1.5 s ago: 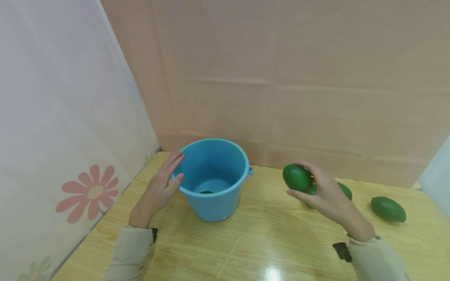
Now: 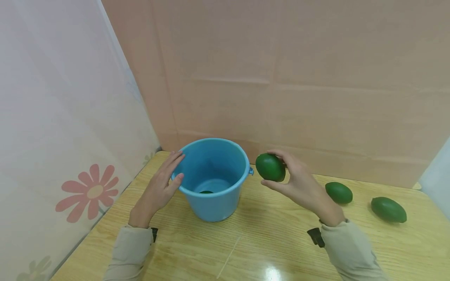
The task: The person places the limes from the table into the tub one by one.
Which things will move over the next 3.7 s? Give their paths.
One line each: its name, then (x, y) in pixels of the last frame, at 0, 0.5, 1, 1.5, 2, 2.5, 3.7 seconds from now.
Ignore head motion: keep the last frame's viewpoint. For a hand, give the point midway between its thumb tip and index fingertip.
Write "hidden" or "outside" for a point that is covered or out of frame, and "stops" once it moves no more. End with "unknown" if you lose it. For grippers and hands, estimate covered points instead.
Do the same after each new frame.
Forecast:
green lime: (270, 167) (261, 164) (253, 162) (244, 159) (236, 159) (230, 161) (229, 166)
right hand: (269, 170) (259, 168) (251, 164) (242, 161) (234, 162) (228, 163) (226, 168)

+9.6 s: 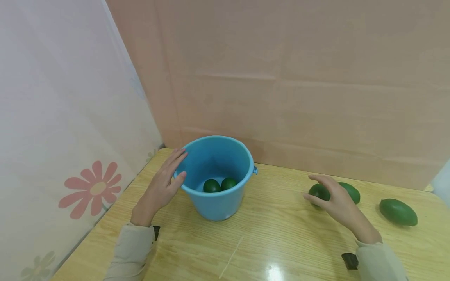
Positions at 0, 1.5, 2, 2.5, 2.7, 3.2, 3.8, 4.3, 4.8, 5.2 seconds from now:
green lime: (319, 194) (326, 197) (325, 199) (325, 202) (325, 203) (325, 205) (326, 200) (320, 200) stops
right hand: (313, 188) (328, 198) (324, 202) (323, 204) (322, 205) (321, 205) (322, 200) (316, 200) stops

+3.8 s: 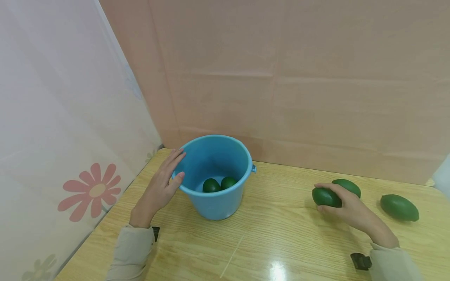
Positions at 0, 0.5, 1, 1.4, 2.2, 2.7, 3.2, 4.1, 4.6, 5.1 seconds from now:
green lime: (326, 197) (320, 197) (318, 197) (318, 196) (315, 192) (306, 182) (293, 173) (272, 157) (260, 156) (250, 157)
right hand: (322, 198) (316, 198) (316, 195) (316, 195) (312, 191) (302, 183) (290, 174) (271, 158) (258, 158) (247, 160)

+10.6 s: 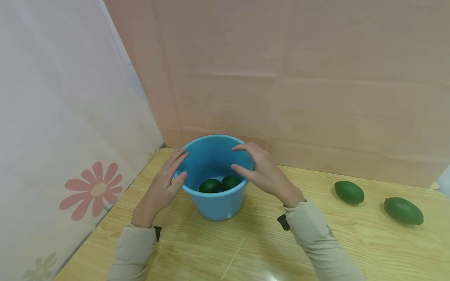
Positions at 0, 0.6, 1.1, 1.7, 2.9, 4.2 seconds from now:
right hand: (235, 160) (247, 159) (258, 159) (273, 160) (299, 167) (322, 179)

